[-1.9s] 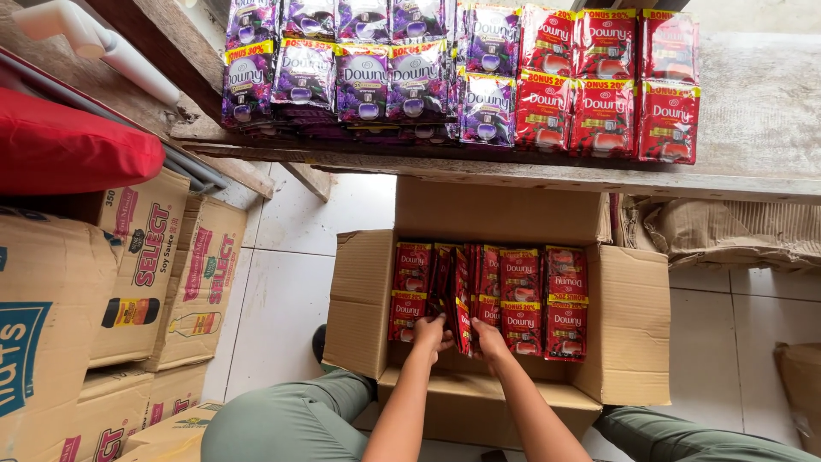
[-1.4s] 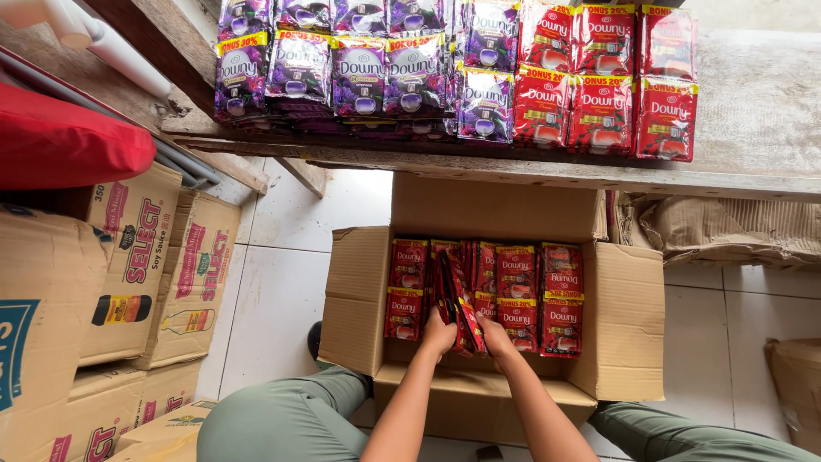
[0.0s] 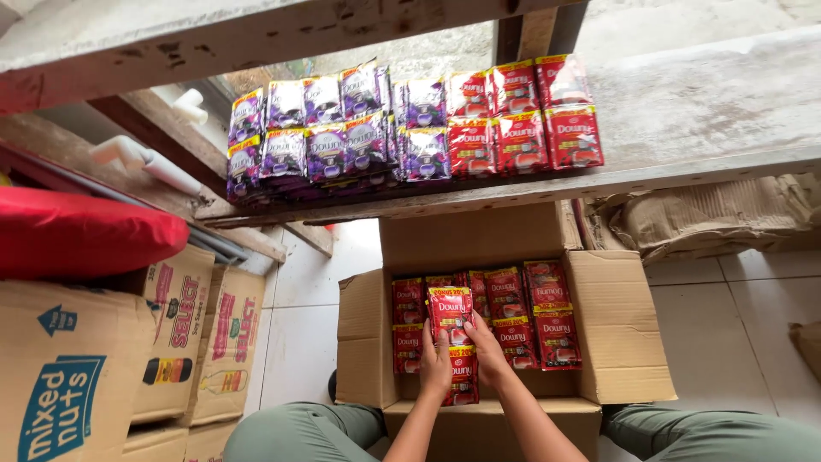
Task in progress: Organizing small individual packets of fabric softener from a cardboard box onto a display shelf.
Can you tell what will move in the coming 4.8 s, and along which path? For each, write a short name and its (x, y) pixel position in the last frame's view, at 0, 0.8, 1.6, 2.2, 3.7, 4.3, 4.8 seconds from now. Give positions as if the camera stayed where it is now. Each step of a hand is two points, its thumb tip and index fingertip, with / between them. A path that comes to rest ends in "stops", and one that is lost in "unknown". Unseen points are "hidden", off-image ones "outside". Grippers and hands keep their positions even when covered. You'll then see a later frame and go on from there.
bundle of red Downy sachets: (453, 344) (491, 362) (488, 356) (634, 171) (619, 112) stops
left hand: (443, 330)/(427, 319) (474, 343)/(463, 319) (486, 339)/(478, 326) (625, 191)/(599, 164) (590, 151)/(578, 118) (599, 154)/(577, 126) (573, 200)/(562, 180)
right hand: (467, 323)/(464, 305) (499, 320)/(491, 308) (494, 330)/(490, 320) (670, 140)/(654, 131) (658, 106)/(653, 93) (634, 126)/(645, 99) (652, 156)/(666, 129)

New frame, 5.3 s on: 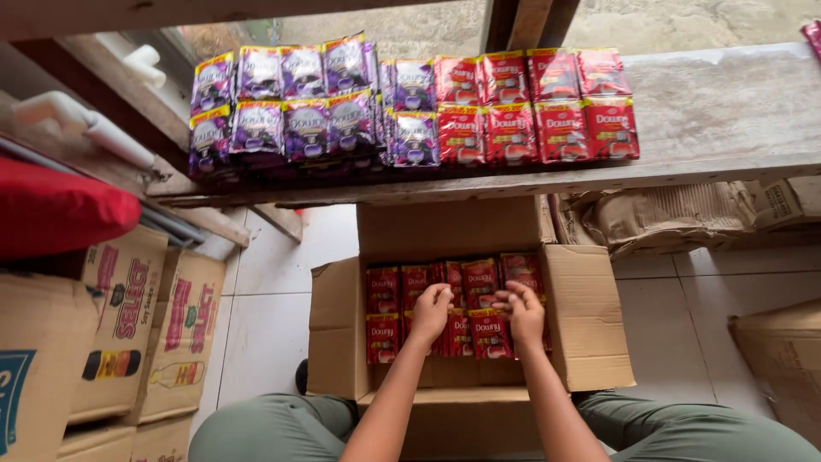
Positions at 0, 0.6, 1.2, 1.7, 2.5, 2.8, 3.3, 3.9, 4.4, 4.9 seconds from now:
bundle of red Downy sachets: (485, 309) (474, 314) (471, 318) (459, 325) (454, 331) (451, 329) (454, 333) (460, 337) (474, 348) (468, 354)
left hand: (448, 290)/(447, 284) (466, 345)/(457, 335) (462, 345)/(453, 338) (451, 346)/(444, 342) (445, 336)/(454, 342) (444, 335)/(455, 344) (449, 338)/(456, 346) (455, 343)/(451, 351) (473, 355)/(461, 345) (453, 338)/(438, 341)
right hand: (516, 293)/(511, 281) (484, 338)/(498, 318) (479, 337)/(504, 320) (469, 335)/(480, 318) (466, 336)/(465, 330) (484, 336)/(502, 315) (482, 338)/(482, 341) (484, 344)/(502, 338) (478, 336)/(485, 341) (470, 349)/(466, 340)

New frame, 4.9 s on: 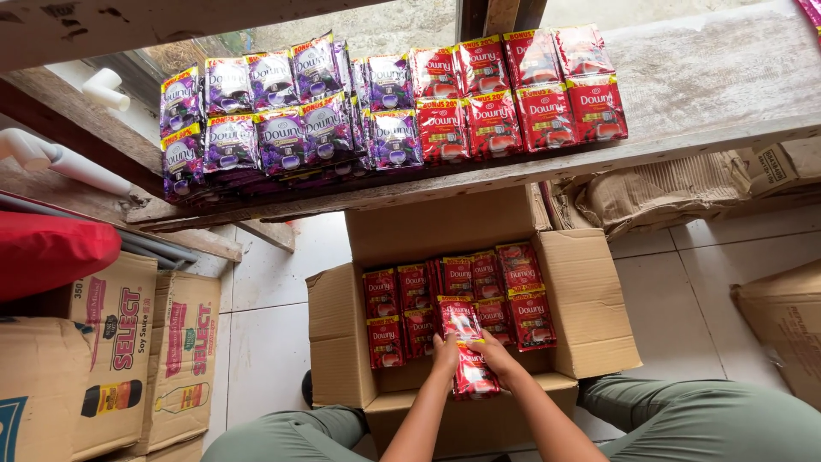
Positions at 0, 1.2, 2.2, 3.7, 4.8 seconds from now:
bundle of red Downy sachets: (467, 345) (452, 256) (424, 99) stops
left hand: (451, 330)/(436, 333) (428, 257)/(421, 227) (400, 85)/(399, 77) (400, 101)/(384, 80) (404, 91)/(387, 77)
right hand: (468, 341)/(464, 331) (465, 248)/(461, 220) (427, 78)/(432, 60) (447, 67)/(443, 64) (465, 53)/(450, 60)

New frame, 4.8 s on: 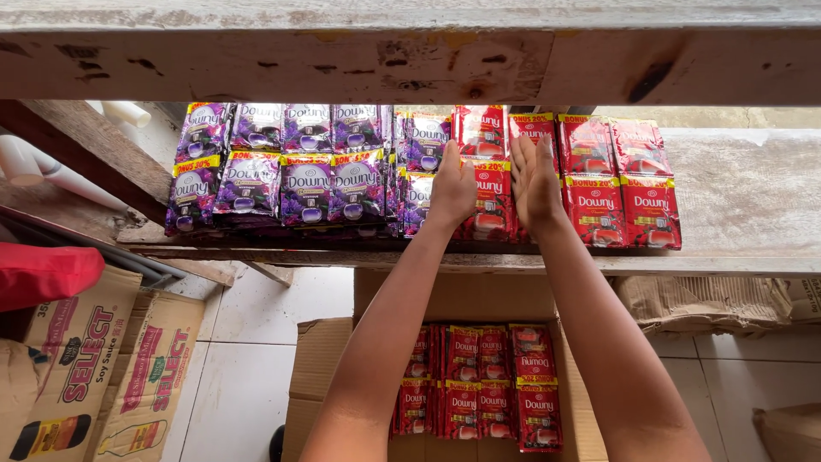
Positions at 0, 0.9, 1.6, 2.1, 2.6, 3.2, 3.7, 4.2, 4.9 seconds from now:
bundle of red Downy sachets: hidden hidden hidden hidden (464, 366) (456, 368) (452, 376) (456, 386) (453, 396)
left hand: (466, 159)/(448, 140) (464, 154)/(459, 139) (454, 159)/(442, 132) (454, 223)/(455, 203) (441, 365)/(443, 359) (449, 401)/(440, 389) (441, 410)/(434, 399) (442, 404)/(431, 404) (446, 400)/(428, 406)
right hand: (551, 136)/(522, 135) (542, 138)/(517, 133) (542, 150)/(516, 140) (558, 225)/(551, 204) (495, 382)/(488, 371) (471, 401)/(474, 391) (468, 407)/(473, 401) (470, 414)/(474, 410) (468, 429)/(464, 416)

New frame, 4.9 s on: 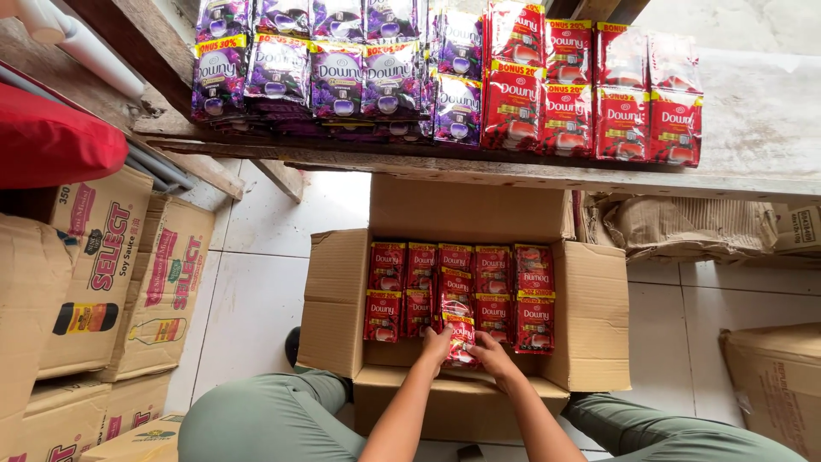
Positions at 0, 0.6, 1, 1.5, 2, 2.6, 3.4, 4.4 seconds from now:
bundle of red Downy sachets: (457, 317) (465, 335) (462, 340) (472, 309) (537, 266) (581, 73) (557, 75) (561, 72)
left hand: (450, 321)/(431, 327) (457, 339)/(452, 337) (443, 319)/(448, 326) (455, 299)/(459, 288) (522, 255)/(516, 224) (569, 50)/(559, 41) (539, 23)/(529, 2) (509, 65)/(480, 31)
right hand: (470, 345)/(467, 335) (478, 319)/(467, 325) (471, 332)/(464, 320) (488, 307)/(483, 287) (566, 261)/(557, 228) (617, 60)/(609, 34) (577, 56)/(580, 37) (578, 64)/(592, 37)

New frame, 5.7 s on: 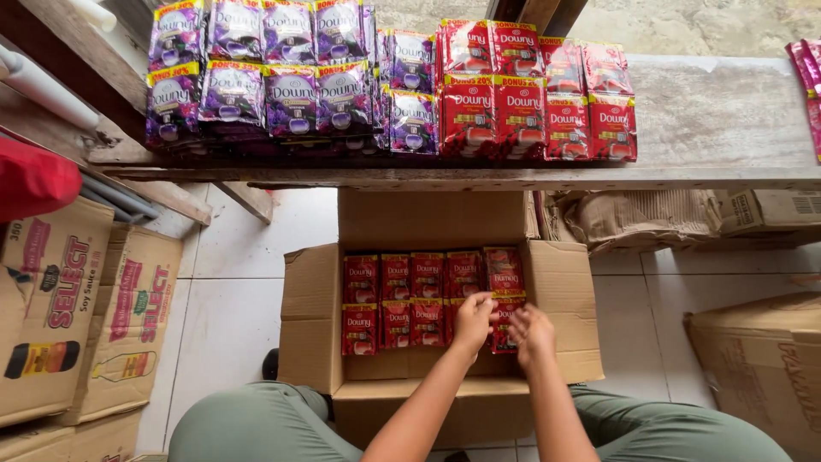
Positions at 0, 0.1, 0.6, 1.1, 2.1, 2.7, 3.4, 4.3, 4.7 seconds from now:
bundle of red Downy sachets: hidden hidden hidden (426, 301) (416, 323) (418, 336) (440, 319) (593, 129) (566, 89)
left hand: (489, 301)/(491, 295) (487, 316)/(485, 311) (430, 321)/(428, 312) (364, 323)/(344, 310) (400, 339)/(395, 331) (407, 327)/(402, 325) (430, 311)/(425, 293) (583, 136)/(568, 75) (552, 88)/(531, 51)
right hand: (527, 311)/(527, 302) (518, 331)/(512, 330) (497, 344)/(495, 347) (409, 329)/(405, 321) (432, 326)/(438, 315) (430, 323)/(427, 323) (454, 305)/(438, 302) (619, 120)/(604, 104) (591, 70)/(578, 60)

